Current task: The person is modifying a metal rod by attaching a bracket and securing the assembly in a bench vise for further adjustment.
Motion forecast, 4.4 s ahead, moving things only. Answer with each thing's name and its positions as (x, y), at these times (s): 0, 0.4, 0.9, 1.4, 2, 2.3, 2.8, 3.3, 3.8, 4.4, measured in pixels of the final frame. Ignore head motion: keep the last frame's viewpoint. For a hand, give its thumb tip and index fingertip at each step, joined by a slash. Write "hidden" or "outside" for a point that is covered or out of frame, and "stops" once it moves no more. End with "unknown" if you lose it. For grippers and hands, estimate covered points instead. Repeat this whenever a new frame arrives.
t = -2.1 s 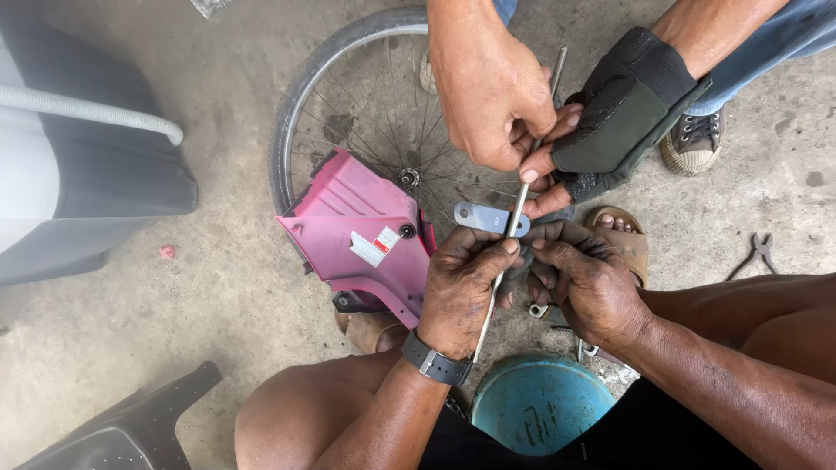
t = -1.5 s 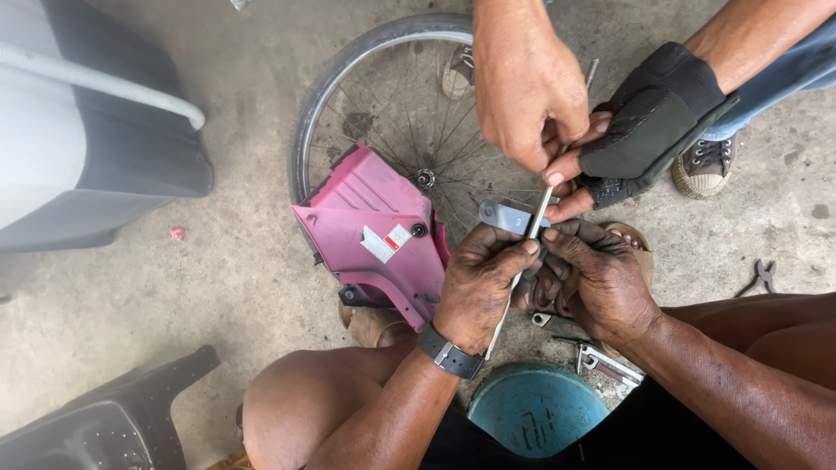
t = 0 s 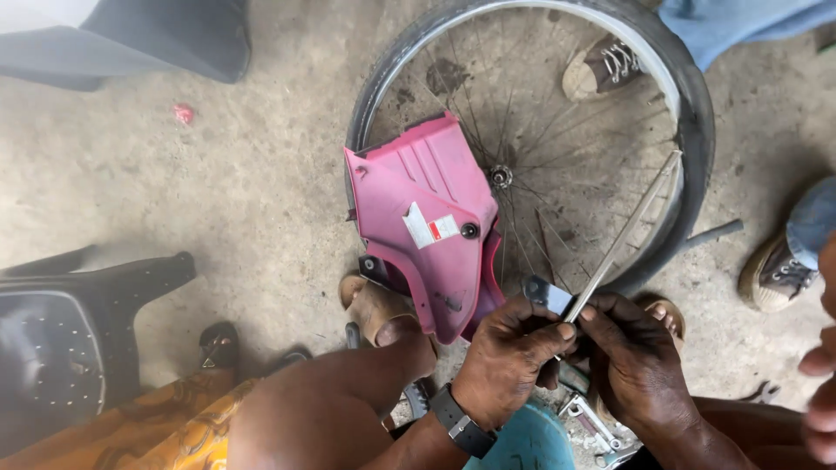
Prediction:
metal rod with flat bracket: (588, 290) (564, 245) (540, 277) (524, 281) (538, 260) (550, 260) (556, 274) (576, 288) (581, 297) (607, 314)
flat black metal bracket: hidden hidden (623, 302) (627, 346) (628, 345) (621, 341) (605, 327) (570, 323) (563, 318) (664, 240)
left hand: (571, 329)/(563, 328) (538, 286)/(533, 294) (518, 325)/(522, 324) (503, 346)/(500, 338) (510, 323)/(513, 329) (517, 327)/(518, 328) (523, 334)/(528, 326) (538, 346)/(535, 345) (543, 348)/(539, 345) (553, 366)/(549, 370)
right hand: (585, 310)/(576, 314) (554, 277)/(548, 276) (692, 392)/(611, 338) (626, 348)/(619, 346) (630, 366)/(627, 341) (623, 357)/(619, 335) (608, 340)/(600, 330) (571, 338)/(566, 328) (570, 335)/(568, 326) (676, 275)/(687, 245)

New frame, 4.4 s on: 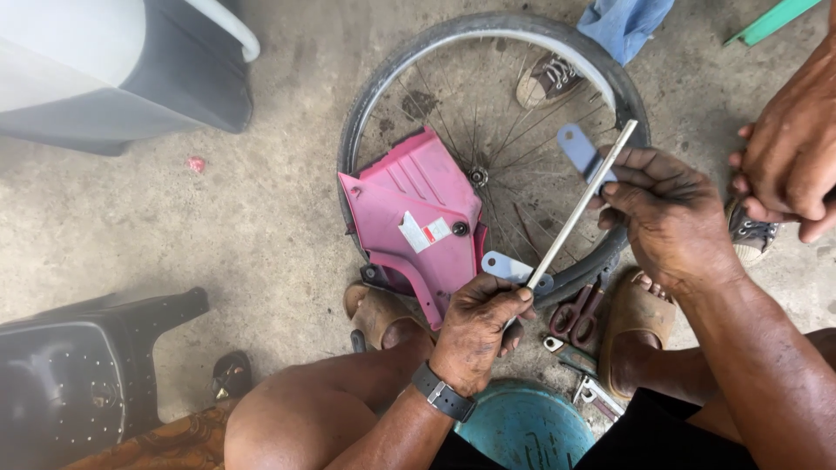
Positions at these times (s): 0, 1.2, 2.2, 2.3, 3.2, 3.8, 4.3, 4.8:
metal rod with flat bracket: (562, 238) (545, 239) (591, 306) (592, 305) (585, 299) (585, 293) stops
flat black metal bracket: (585, 158) (639, 166) (622, 238) (623, 237) (621, 244) (621, 242) (622, 243) (645, 174)
left hand: (526, 293)/(524, 299) (518, 288)/(515, 293) (544, 338)/(542, 337) (544, 337)/(540, 336) (541, 331)/(535, 332) stops
right hand: (604, 188)/(606, 161) (665, 197)/(656, 168) (608, 223)/(596, 216) (608, 217)/(594, 216) (616, 218)/(591, 220) (616, 216)/(590, 221) (617, 217)/(593, 223) (655, 138)/(633, 132)

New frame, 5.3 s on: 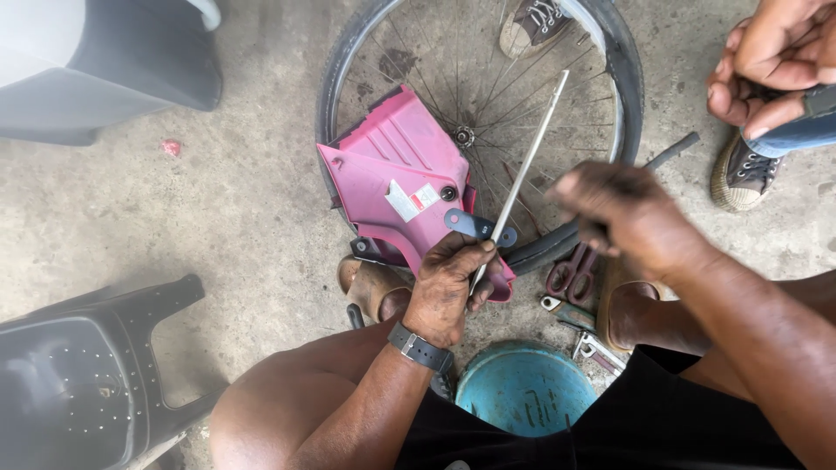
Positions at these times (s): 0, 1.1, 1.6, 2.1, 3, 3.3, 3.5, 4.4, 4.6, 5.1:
metal rod with flat bracket: (511, 200) (512, 187) (503, 189) (505, 195) (508, 187) (506, 184) (502, 183) (509, 185) (507, 187) (527, 197)
left hand: (489, 245)/(492, 251) (490, 240)/(492, 233) (486, 242)/(474, 230) (489, 242)/(480, 234) (491, 240)/(491, 239) (489, 237)/(492, 238) (488, 237)/(488, 241) (493, 241)/(491, 245) (491, 240)/(492, 245) (504, 250)/(505, 248)
right hand: (565, 183)/(553, 200) (505, 229)/(506, 237) (501, 246)/(503, 261) (504, 249)/(508, 260) (529, 220)/(519, 222) (534, 213)/(524, 218) (530, 216)/(521, 220) (566, 193)/(526, 196) (551, 199)/(524, 193) (563, 201)/(554, 177)

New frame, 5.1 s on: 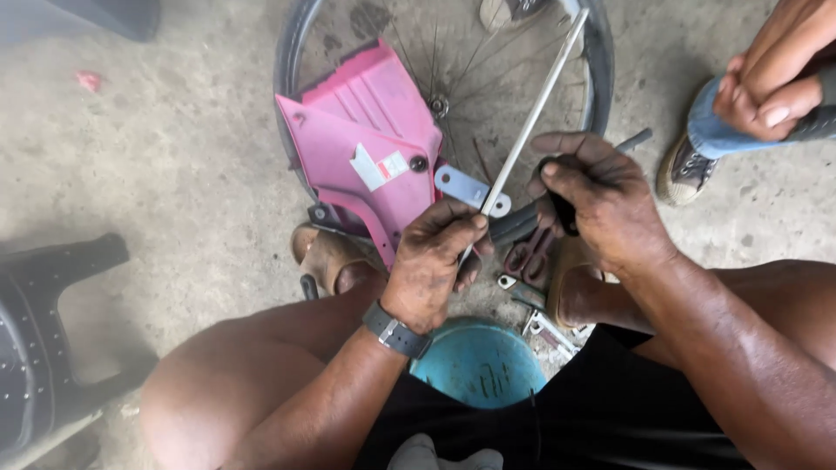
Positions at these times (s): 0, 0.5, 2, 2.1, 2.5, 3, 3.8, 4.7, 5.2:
metal rod with flat bracket: (509, 164) (480, 141) hidden hidden hidden hidden hidden hidden hidden
flat black metal bracket: (559, 202) (595, 186) hidden hidden hidden hidden hidden hidden hidden
left hand: (482, 219)/(482, 218) (476, 183)/(475, 185) unknown
right hand: (546, 171)/(537, 146) (576, 174)/(569, 141) unknown

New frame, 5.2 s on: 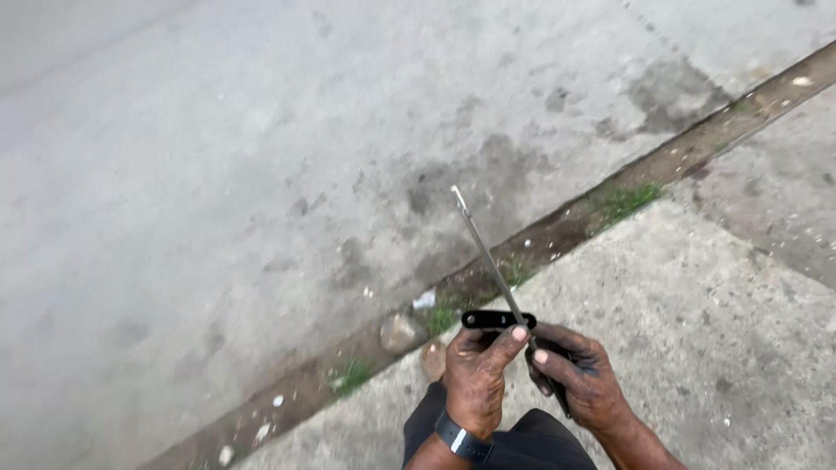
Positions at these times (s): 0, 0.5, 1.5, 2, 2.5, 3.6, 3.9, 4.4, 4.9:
metal rod with flat bracket: (511, 300) (521, 170) outside outside outside outside outside outside outside
left hand: (523, 324)/(514, 307) (531, 157)/(531, 157) outside outside outside outside outside outside outside
right hand: (539, 349)/(532, 320) (562, 215)/(550, 203) outside outside outside outside outside outside outside

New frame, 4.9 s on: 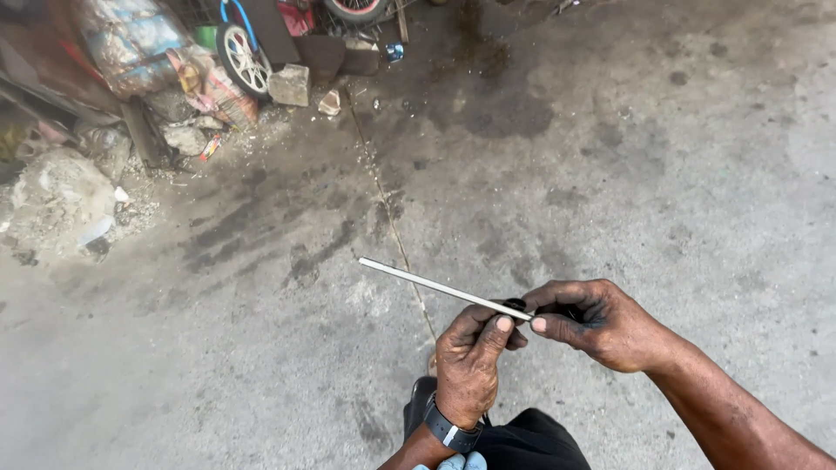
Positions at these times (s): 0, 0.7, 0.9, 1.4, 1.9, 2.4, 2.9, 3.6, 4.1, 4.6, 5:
metal rod with flat bracket: (470, 298) outside outside outside outside outside outside outside outside outside outside
flat black metal bracket: (567, 312) outside outside outside outside outside outside hidden hidden outside outside
left hand: (506, 322)/(512, 314) outside outside outside outside outside outside outside outside outside outside
right hand: (536, 326)/(519, 313) outside outside outside outside outside outside outside outside outside outside

